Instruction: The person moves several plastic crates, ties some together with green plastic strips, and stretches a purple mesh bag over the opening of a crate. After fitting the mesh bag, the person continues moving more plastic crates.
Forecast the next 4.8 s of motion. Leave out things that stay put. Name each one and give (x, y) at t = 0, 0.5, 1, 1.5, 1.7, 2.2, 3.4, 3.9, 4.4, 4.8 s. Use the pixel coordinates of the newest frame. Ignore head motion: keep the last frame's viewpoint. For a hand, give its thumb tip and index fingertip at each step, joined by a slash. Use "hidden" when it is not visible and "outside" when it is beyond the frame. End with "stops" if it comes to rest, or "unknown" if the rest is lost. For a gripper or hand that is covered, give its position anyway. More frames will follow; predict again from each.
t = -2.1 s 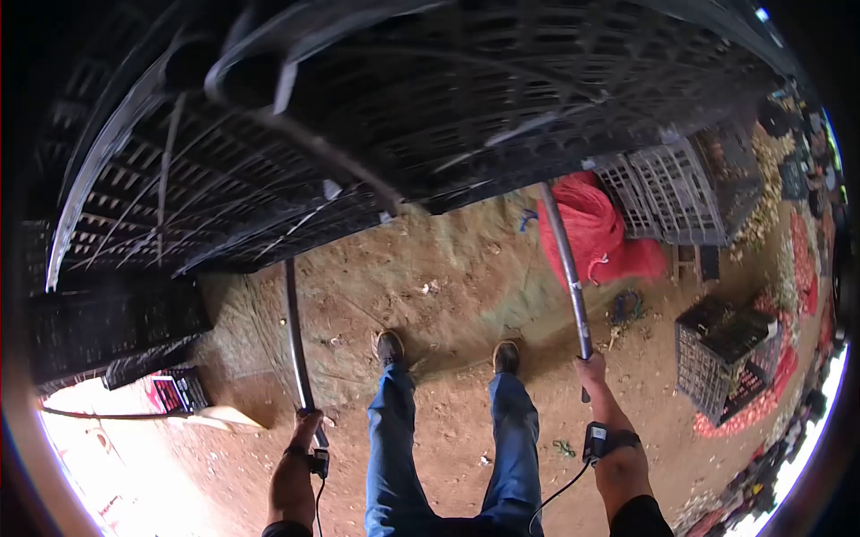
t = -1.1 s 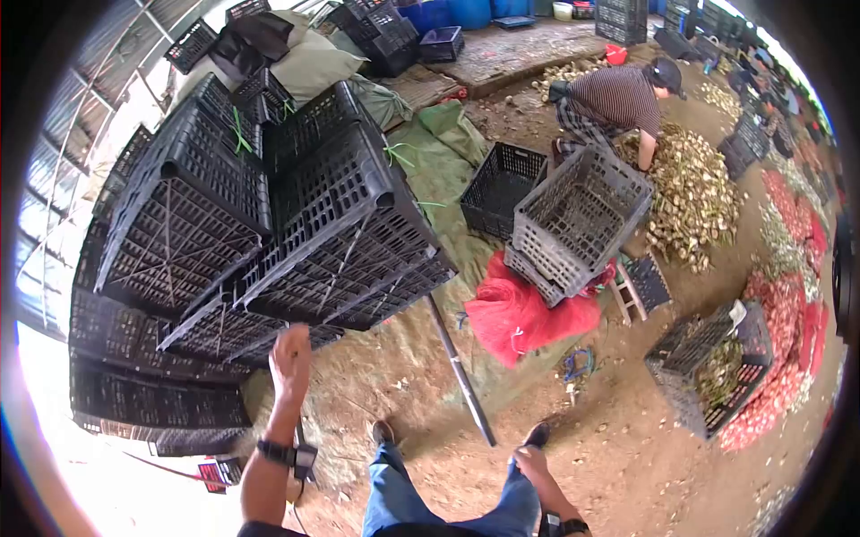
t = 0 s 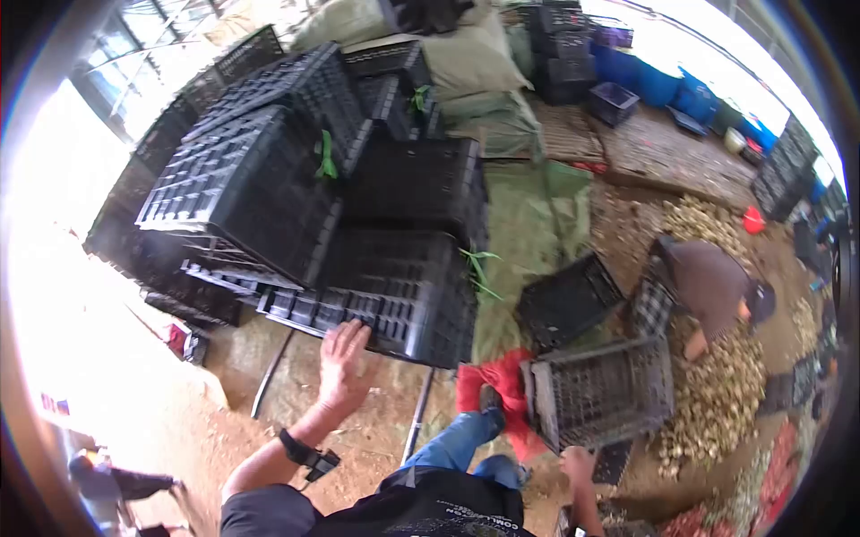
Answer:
bundle of black plastic crates: (396, 91) (396, 91) (396, 91) (396, 91) (396, 91) (363, 93) (495, 64) (574, 96) (610, 119) (601, 108)
bundle of black plastic crates: hidden hidden hidden hidden hidden (391, 31) (391, 31) (396, 102) (392, 128) (396, 140)
left hand: (374, 358)/(364, 330) (360, 335)/(359, 322) (356, 302)/(359, 299) (360, 287)/(360, 287) (357, 245)/(360, 243) (348, 44)/(338, 37) (352, 39)/(340, 30) (434, 118)/(424, 120) (427, 145)/(424, 145) (429, 160)/(427, 163)
right hand: (568, 450)/(567, 450) (534, 212)/(536, 215) (432, 136)/(434, 134) (438, 142)/(439, 141) (438, 140)/(439, 140) (372, 71)/(376, 66) (508, 14)/(512, 12) (577, 49)/(588, 49) (621, 84)/(630, 85) (609, 76)/(618, 80)

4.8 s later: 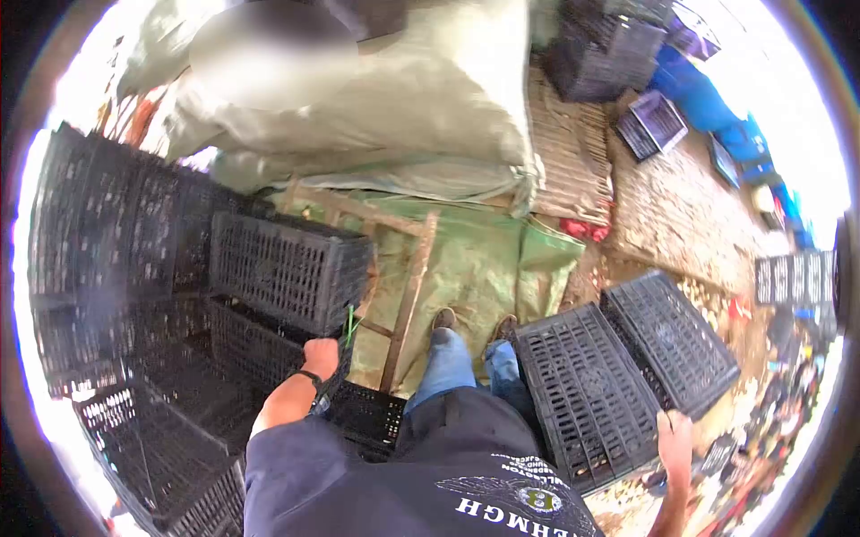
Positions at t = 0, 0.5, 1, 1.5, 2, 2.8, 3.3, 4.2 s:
bundle of black plastic crates: (625, 376) (639, 387) (664, 371) (715, 335) (746, 328) (744, 259) (756, 220) (750, 201)
bundle of black plastic crates: (282, 298) (319, 341) (376, 367) (400, 337) (456, 334) (607, 252) (632, 177) (653, 176)
green plastic strip: (349, 326) (333, 346) (389, 355) (415, 316) (458, 303) (590, 219) (631, 160) (651, 150)
left hand: (332, 352)/(330, 353) (322, 381)/(299, 381) (381, 394)/(354, 404) (416, 344)/(391, 361) (475, 333)/(458, 364) (623, 230)/(614, 262) (660, 168)/(659, 189) (677, 160)/(674, 180)
right hand: (664, 413)/(665, 428) (668, 408)/(670, 417) (690, 388)/(694, 396) (747, 356)/(747, 367) (773, 343)/(772, 356) (770, 269)/(770, 276) (776, 228)/(776, 233) (765, 196)/(767, 201)

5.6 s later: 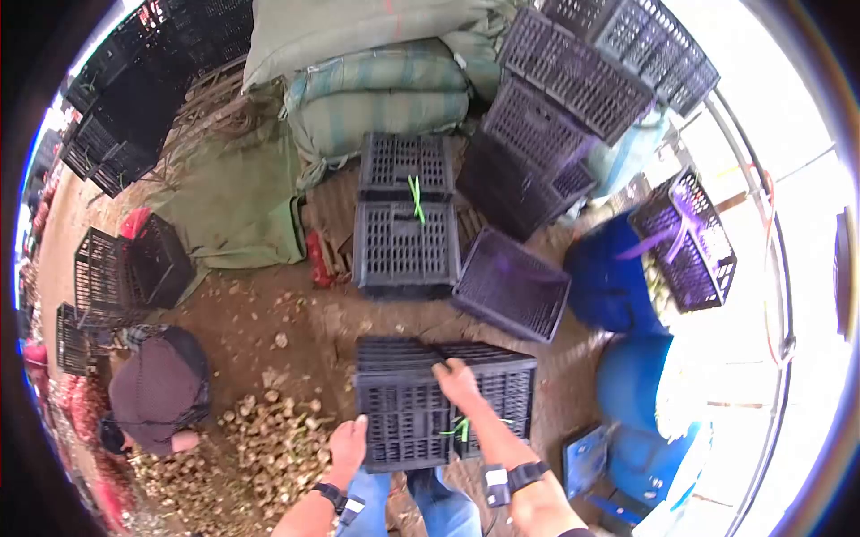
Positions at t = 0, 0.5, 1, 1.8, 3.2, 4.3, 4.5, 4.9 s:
bundle of black plastic crates: (446, 405) (431, 393) (426, 395) (437, 426) (465, 446) stops
bundle of black plastic crates: (407, 215) (407, 215) (407, 215) (407, 215) (349, 373) (355, 363) stops
crate lined with purple mesh: (511, 285) (511, 285) (506, 292) (549, 328) hidden (546, 306) (530, 272) (451, 189)
green plastic strip: (417, 199) (417, 199) (417, 199) (417, 199) (356, 352) (349, 379) stops
green plastic strip: (464, 430) (486, 448) stops
left hand: (364, 420)/(359, 435) (359, 380)/(331, 379) (348, 368)/(330, 377) (360, 466)/(363, 471) (405, 503)/(393, 514) (350, 399)/(323, 403) stops
right hand: (443, 367)/(451, 364) (557, 327)/(564, 327) (553, 331)/(557, 333) (587, 322)/(592, 325) (343, 381)/(360, 371) (529, 300)/(533, 304) (534, 280)/(536, 282) (472, 184)/(477, 188)

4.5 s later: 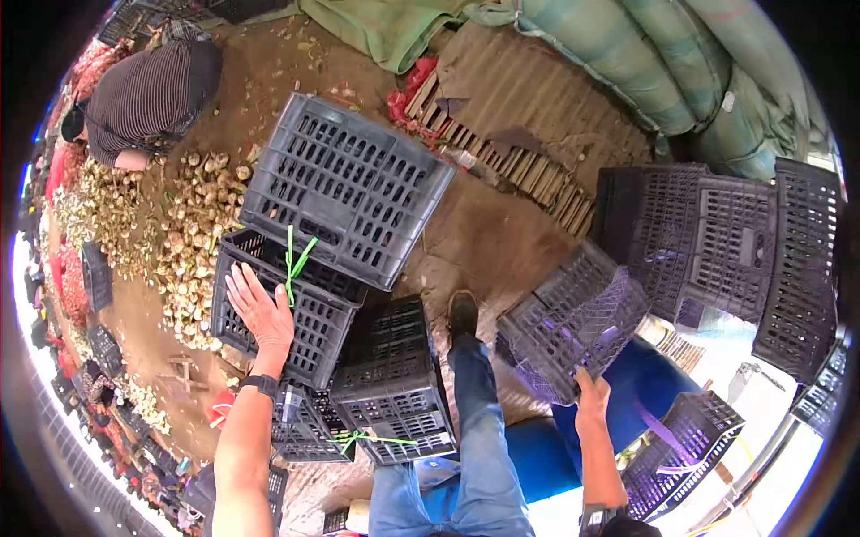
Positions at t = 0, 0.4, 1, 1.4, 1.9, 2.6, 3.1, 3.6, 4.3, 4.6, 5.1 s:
bundle of black plastic crates: (322, 242) (323, 240) (311, 252) (295, 274) (289, 281) (294, 283) (295, 280) (294, 284) (296, 294) stops
crate lined with purple mesh: (574, 322) (608, 178) (577, 151) stops
green plastic strip: (294, 266) (294, 266) (294, 266) (293, 269) (298, 271) (316, 263) (305, 266) (102, 317) (348, 492) (342, 501) (357, 502)
left hand: (276, 284)/(243, 264) (276, 285)/(240, 265) (281, 286)/(240, 267) (272, 294)/(236, 274) (297, 358)/(266, 335) (303, 366)/(281, 342) (306, 367)/(282, 341) (299, 364)/(277, 343) (335, 497)/(341, 494) (334, 506)/(340, 503) (345, 509)/(351, 506)
right hand: (580, 370)/(578, 368) (682, 248)/(675, 255) (396, 273)/(393, 238) (292, 292)/(303, 280) (283, 292)/(305, 274) (299, 265)/(315, 251) (285, 266)/(303, 268) unknown

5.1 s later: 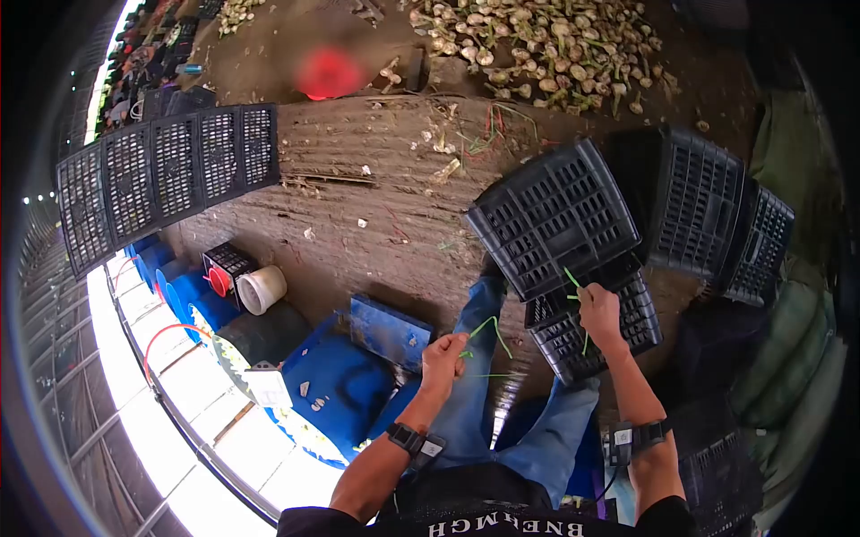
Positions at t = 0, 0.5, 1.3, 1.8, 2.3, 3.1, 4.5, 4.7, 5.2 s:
green plastic strip: (484, 342) (483, 330) (458, 321) (486, 358) (479, 353) (470, 371) (496, 385) (530, 359) (346, 143)
green plastic strip: (578, 293) (581, 298) (567, 317) (578, 321) (577, 324) (593, 312) (586, 308) (580, 312) (442, 173)
left hand: (465, 336)/(470, 339) (497, 340)/(500, 345) (500, 338)/(501, 343) (576, 319)/(551, 328) (573, 309)/(552, 325) (565, 323)/(557, 344) (559, 311)/(556, 324) (582, 293)/(578, 305) (425, 108)/(430, 130)
right hand: (579, 296)/(582, 304) (585, 327)/(596, 332) (578, 338)/(574, 349) (565, 357)/(563, 363) (571, 361)/(568, 368) (598, 351)/(600, 343) (634, 328)/(625, 324) (613, 339)/(603, 338) (662, 343)/(664, 340)

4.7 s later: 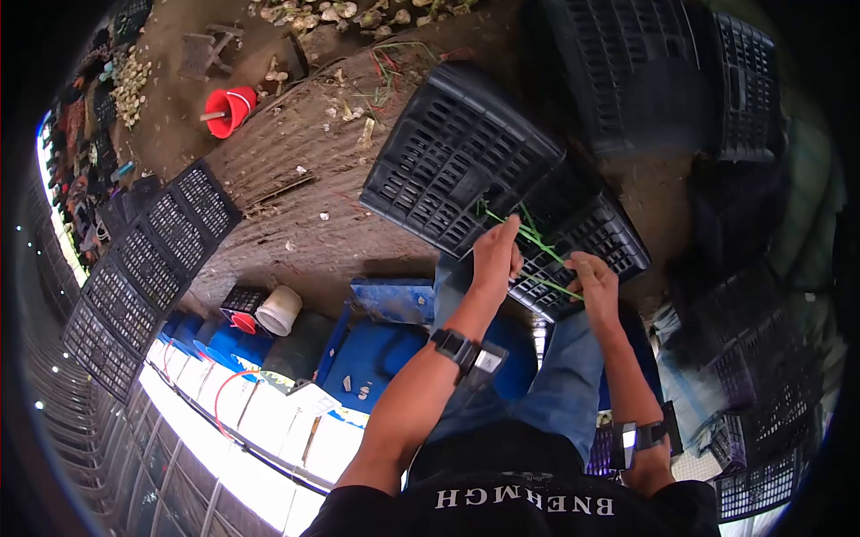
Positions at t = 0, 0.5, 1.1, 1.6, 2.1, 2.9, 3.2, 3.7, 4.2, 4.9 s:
bundle of black plastic crates: (508, 192) (501, 191) (507, 211) (466, 235) (397, 196) (418, 214) (372, 214) stops
green plastic strip: (535, 279) (261, 166) (314, 102) stops
green plastic strip: (535, 235) (325, 161) (365, 81) stops
green plastic strip: hidden hidden hidden hidden hidden (426, 230) (390, 206) (394, 216) (363, 224) (385, 240)
left hand: (517, 221)/(524, 231) (222, 157)/(243, 168) (418, 112)/(420, 131) (380, 197)/(369, 214) (273, 249)/(287, 264) (363, 273)/(371, 260) (381, 282)/(390, 281) (389, 239)/(394, 230) (349, 246)/(351, 268) (408, 276)/(413, 283)
right hand: (583, 257)/(573, 256) (653, 240)/(657, 234) (622, 261)/(611, 264) (567, 261)/(557, 267) (511, 226)/(510, 222) (528, 304)/(532, 295) (435, 293)/(438, 289) (411, 221)/(406, 208) (390, 236)/(381, 224) (381, 263)/(393, 257)

